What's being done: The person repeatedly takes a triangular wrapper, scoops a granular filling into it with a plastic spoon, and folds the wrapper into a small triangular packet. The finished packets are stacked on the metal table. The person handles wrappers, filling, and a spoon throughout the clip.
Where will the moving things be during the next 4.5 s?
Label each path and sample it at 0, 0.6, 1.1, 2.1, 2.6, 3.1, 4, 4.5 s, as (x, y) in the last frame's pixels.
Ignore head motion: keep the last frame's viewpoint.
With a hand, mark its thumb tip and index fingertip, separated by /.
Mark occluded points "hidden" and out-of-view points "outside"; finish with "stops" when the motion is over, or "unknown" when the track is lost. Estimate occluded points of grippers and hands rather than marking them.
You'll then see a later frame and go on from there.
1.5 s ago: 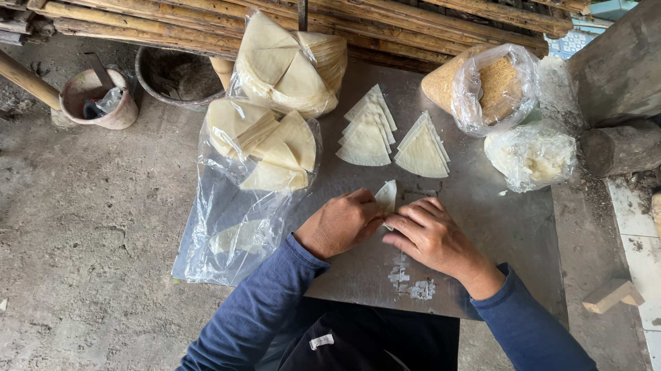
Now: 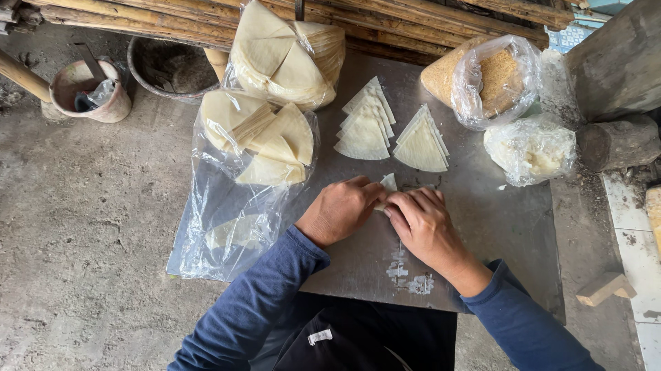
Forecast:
left hand: (377, 205)/(380, 193) (378, 206)/(377, 201) (378, 202)/(378, 196) (379, 192)/(376, 187) (377, 186)/(378, 182) (377, 184)/(377, 179) (377, 191)/(379, 184) (360, 173)/(366, 152)
right hand: (387, 210)/(390, 202) (386, 213)/(390, 204) (383, 212)/(386, 205) (386, 201)/(388, 195) (387, 196)/(389, 190) (391, 192)/(390, 185) (393, 206)/(389, 194) (372, 223)/(389, 180)

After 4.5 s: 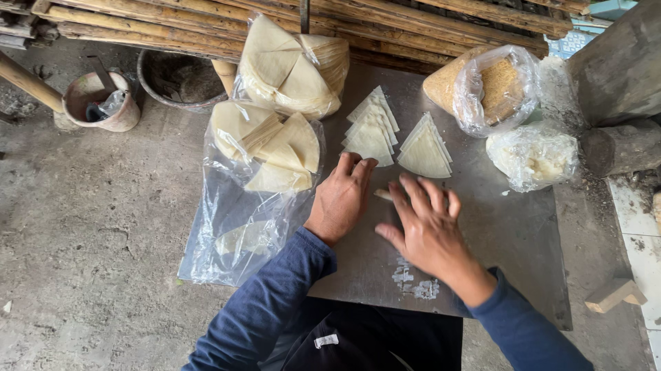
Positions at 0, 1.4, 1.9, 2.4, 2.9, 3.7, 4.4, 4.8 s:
pale triangular pastry wrapper: (384, 194) outside hidden hidden hidden hidden hidden hidden
pale triangular pastry wrapper: (369, 144) (369, 144) (369, 144) (370, 147) (396, 115) (390, 202) (392, 210) (392, 210)
white plastic spoon: hidden hidden hidden hidden hidden hidden (479, 111) (489, 95)
left hand: (366, 179)/(372, 159) (349, 169)/(344, 155) (346, 165)/(346, 154) (358, 157)/(350, 157) (363, 166)/(356, 157) (382, 198)/(369, 186) (372, 216)/(368, 198) (371, 215)/(367, 201)
right hand: (378, 228)/(394, 186) outside (362, 321)/(362, 311) (367, 183)/(376, 161) (406, 107)/(408, 106) (390, 234)/(385, 217) (476, 121)/(484, 114) (501, 100)/(512, 92)

